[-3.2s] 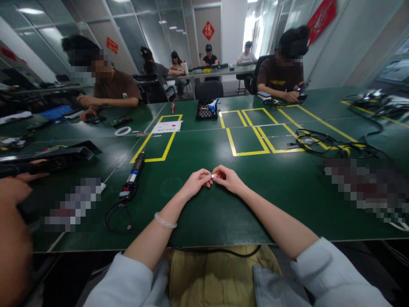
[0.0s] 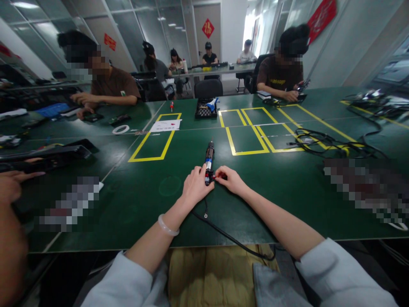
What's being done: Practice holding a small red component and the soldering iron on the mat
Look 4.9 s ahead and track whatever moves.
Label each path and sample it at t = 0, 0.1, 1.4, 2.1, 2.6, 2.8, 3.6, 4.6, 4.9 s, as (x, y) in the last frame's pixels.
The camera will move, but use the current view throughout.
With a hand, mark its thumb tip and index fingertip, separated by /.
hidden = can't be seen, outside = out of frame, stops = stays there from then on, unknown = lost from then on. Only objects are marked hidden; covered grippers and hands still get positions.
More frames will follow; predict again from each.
black corded soldering iron with blue label: (209, 163) (209, 163) (196, 163) (122, 171) stops
small red component: (214, 177) (214, 177) (191, 181) hidden hidden hidden (214, 177) stops
left hand: (213, 182)/(208, 165) (213, 182)/(208, 165) (195, 182)/(191, 166) (124, 187)/(116, 178) unknown

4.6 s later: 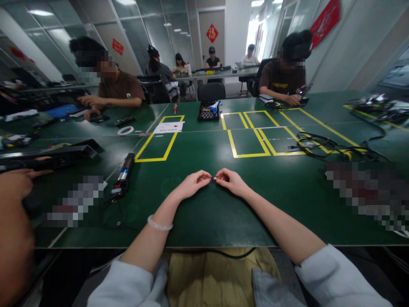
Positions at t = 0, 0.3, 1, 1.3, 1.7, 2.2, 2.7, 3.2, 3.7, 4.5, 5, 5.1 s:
black corded soldering iron with blue label: (125, 172) (125, 172) (160, 166) (175, 163) (207, 162) (210, 162) (210, 162) (206, 162) (161, 166) (131, 167) stops
left hand: (209, 181)/(211, 178) (157, 180)/(153, 171) unknown

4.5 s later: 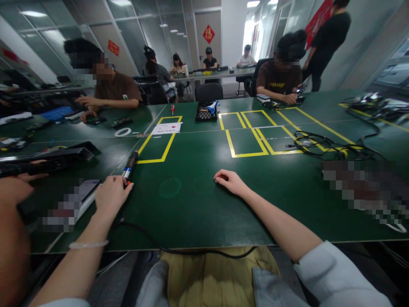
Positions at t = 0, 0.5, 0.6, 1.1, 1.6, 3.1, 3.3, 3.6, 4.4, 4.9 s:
black corded soldering iron with blue label: (129, 169) (129, 170) (129, 170) (129, 170) (129, 170) (129, 169) (129, 170) (137, 170) (209, 164) (212, 165)
left hand: (133, 183)/(123, 181) (199, 172)/(201, 168) (211, 175)/(212, 168) (211, 175)/(213, 172) (214, 181)/(212, 178) (136, 185)/(126, 177) (134, 187)/(125, 180) (146, 183)/(137, 178) (212, 184)/(208, 171) (214, 184)/(210, 169)

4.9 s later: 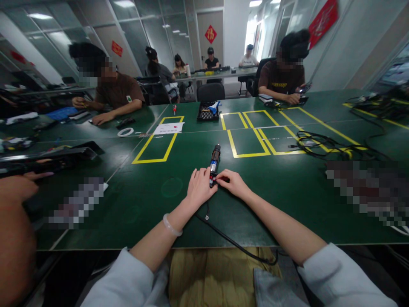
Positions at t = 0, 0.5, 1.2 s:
black corded soldering iron with blue label: (214, 165) (212, 162) (154, 168)
left hand: (216, 184)/(212, 169) (214, 180)/(208, 166) (155, 183)/(147, 172)

